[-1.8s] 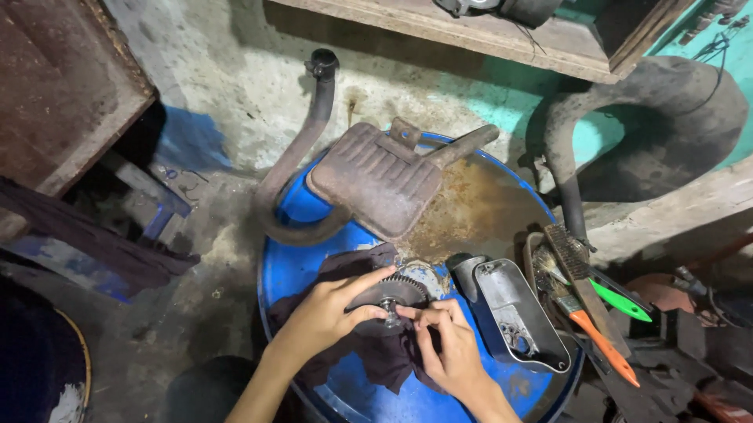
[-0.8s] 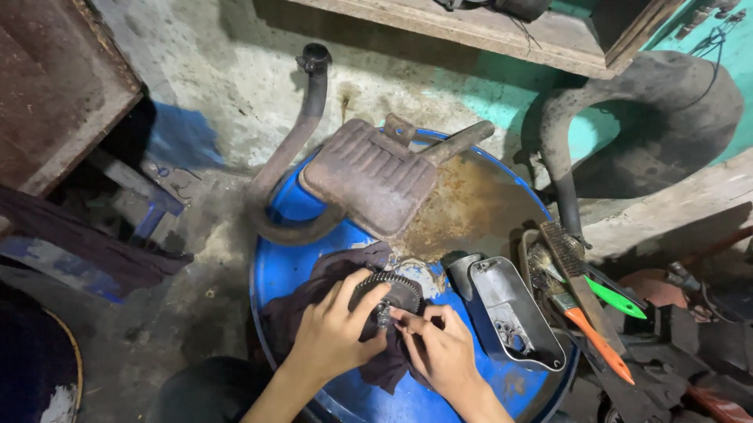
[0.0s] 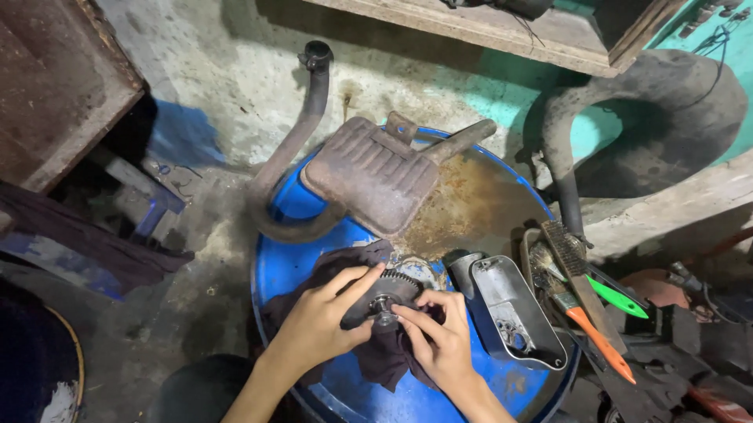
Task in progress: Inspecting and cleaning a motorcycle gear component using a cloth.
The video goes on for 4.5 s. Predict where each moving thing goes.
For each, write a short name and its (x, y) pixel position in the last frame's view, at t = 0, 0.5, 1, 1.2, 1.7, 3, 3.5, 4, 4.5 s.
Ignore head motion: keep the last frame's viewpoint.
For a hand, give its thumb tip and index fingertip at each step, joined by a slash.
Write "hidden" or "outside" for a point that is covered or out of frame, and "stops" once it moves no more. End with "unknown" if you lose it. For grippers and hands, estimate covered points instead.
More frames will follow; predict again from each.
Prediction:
left hand: (375, 320)/(383, 266) (370, 317)/(383, 272) (384, 306)/(385, 271) (377, 330)/(386, 269) (371, 318)/(384, 267) (375, 325)/(387, 267) (378, 312)/(387, 267) (391, 306)/(389, 271) (399, 312)/(392, 270)

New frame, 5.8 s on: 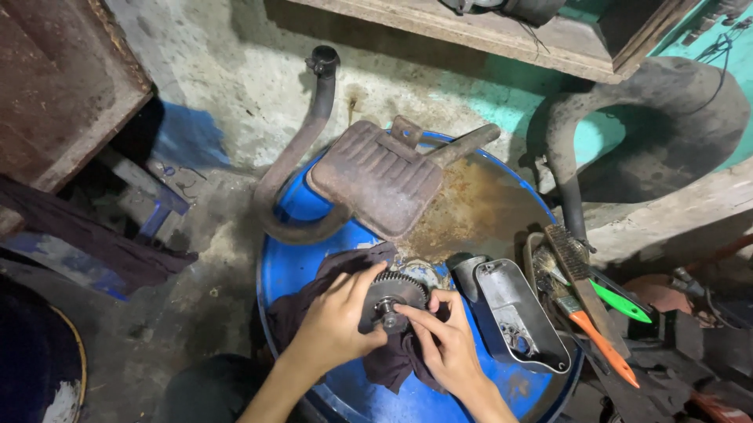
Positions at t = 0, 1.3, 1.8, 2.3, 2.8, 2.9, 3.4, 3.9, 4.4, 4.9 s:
left hand: (382, 328)/(384, 264) (386, 296)/(384, 283) (406, 312)/(374, 276) (403, 324)/(374, 276) (377, 325)/(380, 260) (377, 324)/(382, 259) (385, 314)/(389, 263) (395, 325)/(381, 309) (396, 329)/(375, 309) (397, 341)/(385, 301)

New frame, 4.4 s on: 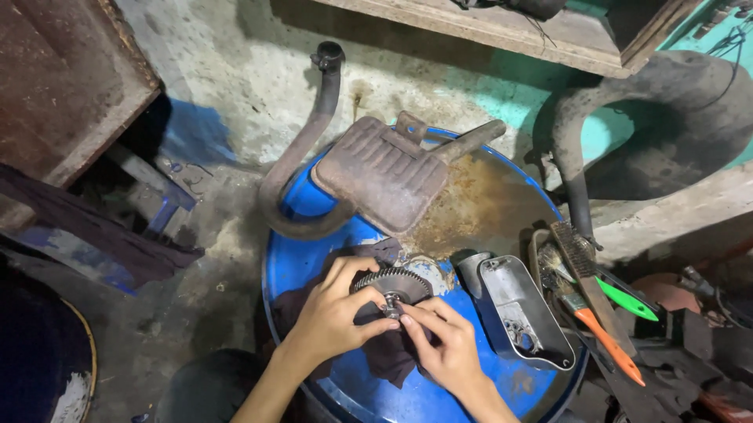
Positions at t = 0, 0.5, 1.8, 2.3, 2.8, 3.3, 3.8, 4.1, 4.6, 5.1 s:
left hand: (399, 323)/(378, 303) (400, 335)/(388, 295) (376, 319)/(378, 317) (380, 313)/(378, 313) (386, 320)/(377, 316) (384, 314)/(379, 313) (376, 308)/(381, 304) (377, 317)/(380, 307) (372, 314)/(384, 294) (378, 299)/(398, 292)
right hand: (404, 320)/(399, 306) (407, 320)/(393, 302) (408, 320)/(406, 310) (400, 330)/(399, 322) (403, 326)/(402, 307) (401, 327)/(401, 316) (405, 346)/(399, 336) (392, 346)/(404, 326) (396, 331)/(407, 300) (411, 315)/(408, 303)

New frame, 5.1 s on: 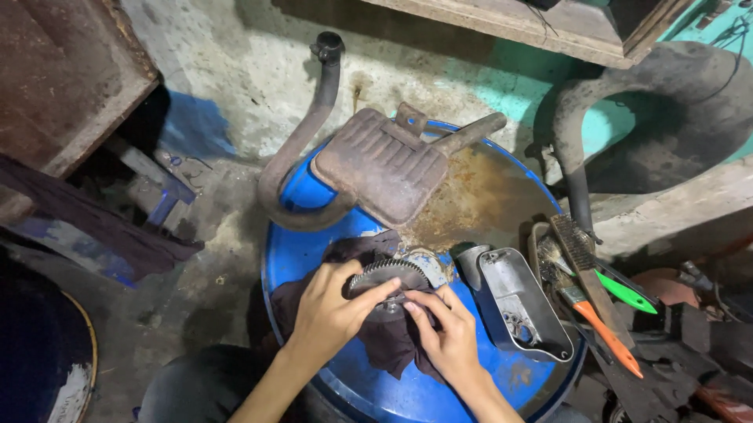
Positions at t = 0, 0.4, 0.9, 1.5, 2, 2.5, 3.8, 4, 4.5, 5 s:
left hand: (376, 289)/(396, 282) (378, 293)/(377, 293) (373, 303)/(373, 305) (371, 289)/(386, 292) (386, 307)/(388, 291) (385, 308)/(388, 291) (421, 268)/(412, 270) (417, 266)/(415, 277) (416, 251)/(429, 270) (415, 235)/(423, 268)
right hand: (409, 306)/(406, 294) (403, 309)/(407, 301) (409, 309)/(405, 309) (407, 316)/(418, 329) (406, 318)/(422, 333) (408, 324)/(418, 335) (422, 293)/(418, 291) (414, 310)/(411, 292) (415, 292)/(417, 282) (408, 286)/(410, 274)

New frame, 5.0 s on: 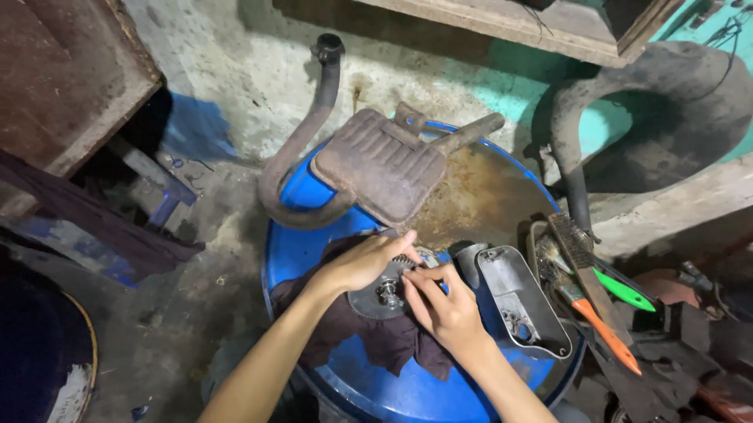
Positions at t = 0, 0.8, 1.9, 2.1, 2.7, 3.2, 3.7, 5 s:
metal gear with shaft: (384, 288) (386, 290) (379, 287) (377, 283) (371, 301) (383, 312) (387, 307) (399, 302)
dark purple cleaning cloth: (374, 333) (365, 334) (371, 334) (372, 333) (386, 348) (394, 354) (388, 340) (394, 345)
left hand: (413, 232)/(422, 265) (405, 226)/(425, 270) (408, 275)/(415, 267) (399, 260)/(407, 251) (391, 290)/(401, 280) (397, 317)/(408, 302) (415, 320)/(429, 299) (438, 314)/(447, 289)
right hand: (407, 282)/(409, 271) (395, 320)/(400, 322) (415, 313)/(414, 314) (418, 307)/(416, 305) (422, 309)/(423, 307) (431, 314)/(438, 312) (437, 307)/(446, 300) (433, 308)/(438, 302)

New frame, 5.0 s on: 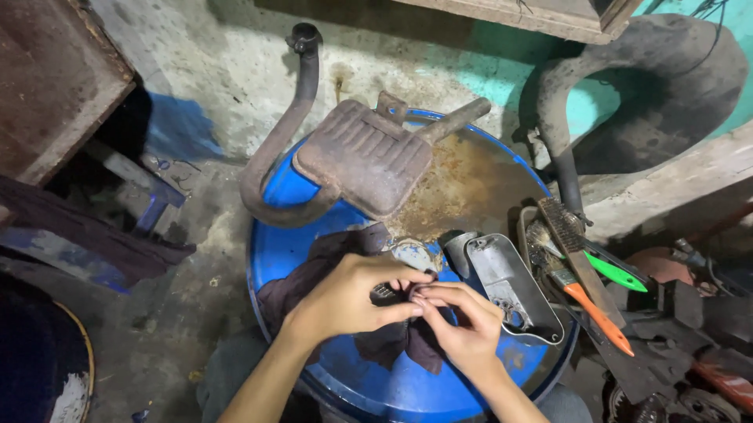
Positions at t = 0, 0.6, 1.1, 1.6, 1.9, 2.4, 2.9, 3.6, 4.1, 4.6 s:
metal gear with shaft: (381, 297) (360, 299) stops
dark purple cleaning cloth: (376, 341) (312, 299) stops
left hand: (421, 307)/(430, 281) (412, 323)/(411, 311) (404, 326)/(390, 312) (401, 327)/(404, 326) (390, 321)/(387, 311) (388, 309)/(387, 308) (394, 310)/(386, 314) (393, 311)/(385, 318) (393, 314)/(383, 321) (392, 321)/(378, 330)
right hand: (417, 301)/(422, 295) (430, 294)/(427, 294) (420, 287)/(417, 291) (411, 302)/(412, 298) (407, 294)/(411, 301) (405, 292)/(410, 303) (400, 289)/(412, 308) (404, 287)/(416, 308) (403, 287)/(418, 309) (414, 292)/(427, 312)

